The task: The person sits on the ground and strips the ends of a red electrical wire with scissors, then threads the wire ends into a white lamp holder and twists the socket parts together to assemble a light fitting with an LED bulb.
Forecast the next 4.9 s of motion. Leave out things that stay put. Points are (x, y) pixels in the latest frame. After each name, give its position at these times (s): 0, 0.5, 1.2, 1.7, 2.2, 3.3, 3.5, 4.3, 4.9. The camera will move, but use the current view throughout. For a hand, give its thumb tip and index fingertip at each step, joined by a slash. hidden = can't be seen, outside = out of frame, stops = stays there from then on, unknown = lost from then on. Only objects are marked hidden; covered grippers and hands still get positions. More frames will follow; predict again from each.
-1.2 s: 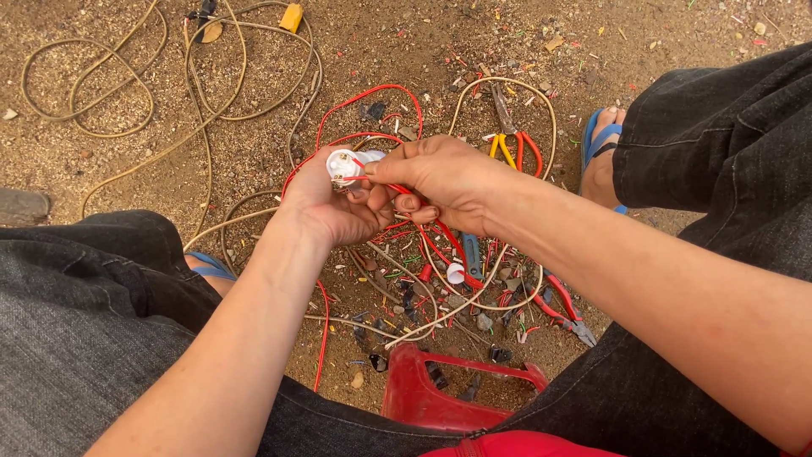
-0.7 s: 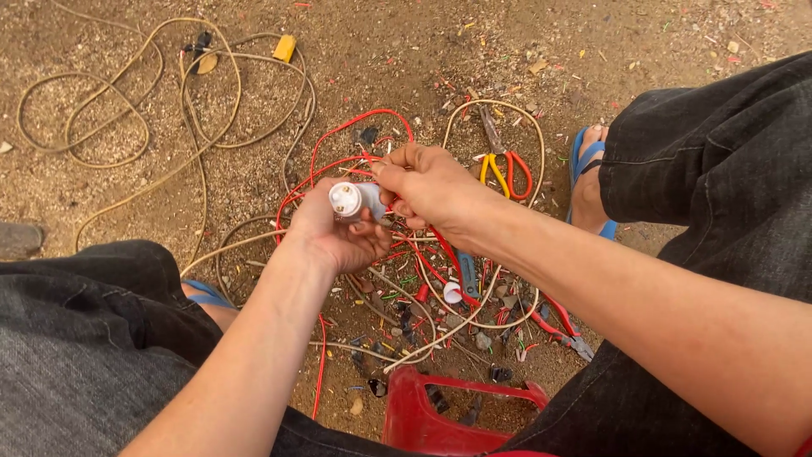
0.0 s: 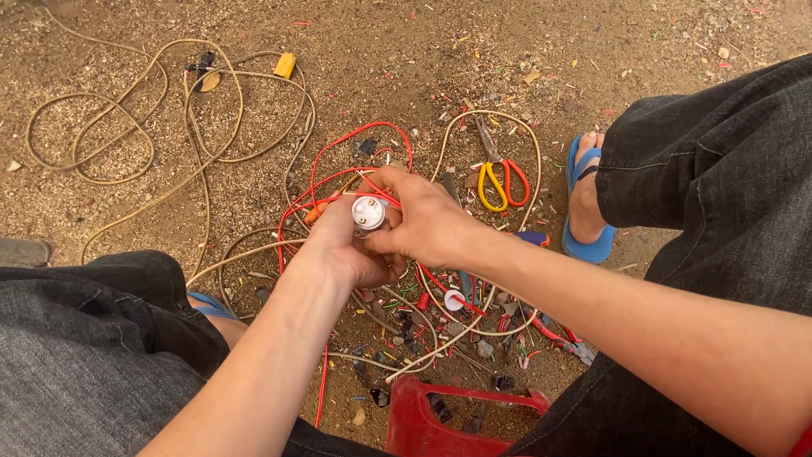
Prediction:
white lamp holder: (368, 213) (364, 200) (327, 208) (328, 188) (341, 181) (351, 184) (351, 184) (353, 177) (347, 162)
red electrical wire: (390, 199) (397, 181) (402, 201) (391, 204) (393, 206) (395, 202) (395, 201) (399, 205) (374, 196)
left hand: (357, 180)/(382, 204) (350, 168)/(378, 188) (311, 185)/(320, 191) (313, 168)/(334, 185) (331, 160)/(356, 175) (339, 160)/(361, 186) (340, 161)/(361, 186) (338, 159)/(361, 190) (324, 144)/(341, 154)
right hand: (374, 240)/(365, 190) (369, 211)/(365, 174) (381, 176)/(377, 178) (363, 180)/(358, 187) (359, 185)/(363, 200) (373, 183)/(371, 194) (374, 181)/(369, 194) (371, 179)/(379, 190) (379, 181)/(375, 185)

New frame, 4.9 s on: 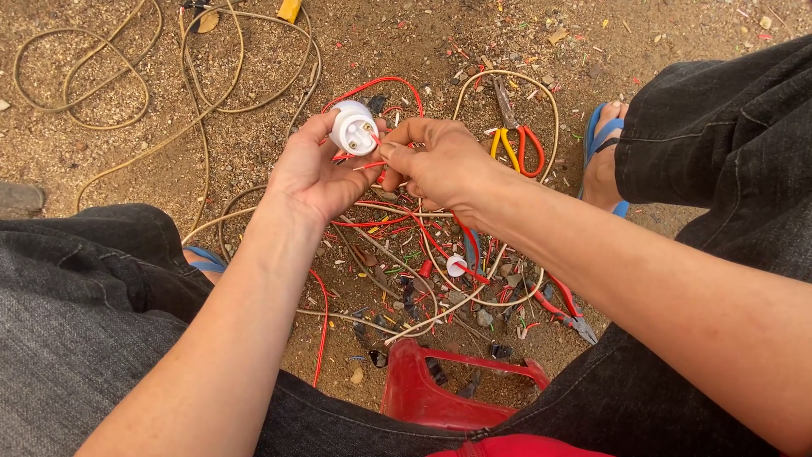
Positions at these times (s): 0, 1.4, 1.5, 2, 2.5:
white lamp holder: (354, 129) (350, 131) (348, 135) (360, 151) (366, 147)
red electrical wire: (382, 165) (383, 154) (381, 154) (378, 162) (404, 160)
left hand: (330, 108)/(348, 120) (324, 95)/(341, 125) (326, 97)/(343, 129) (344, 120)/(367, 157) (354, 123)/(377, 140)
right hand: (388, 149)/(383, 154) (393, 141)/(383, 141) (394, 144)/(389, 143) (387, 153)/(392, 137) (378, 179)/(387, 122)

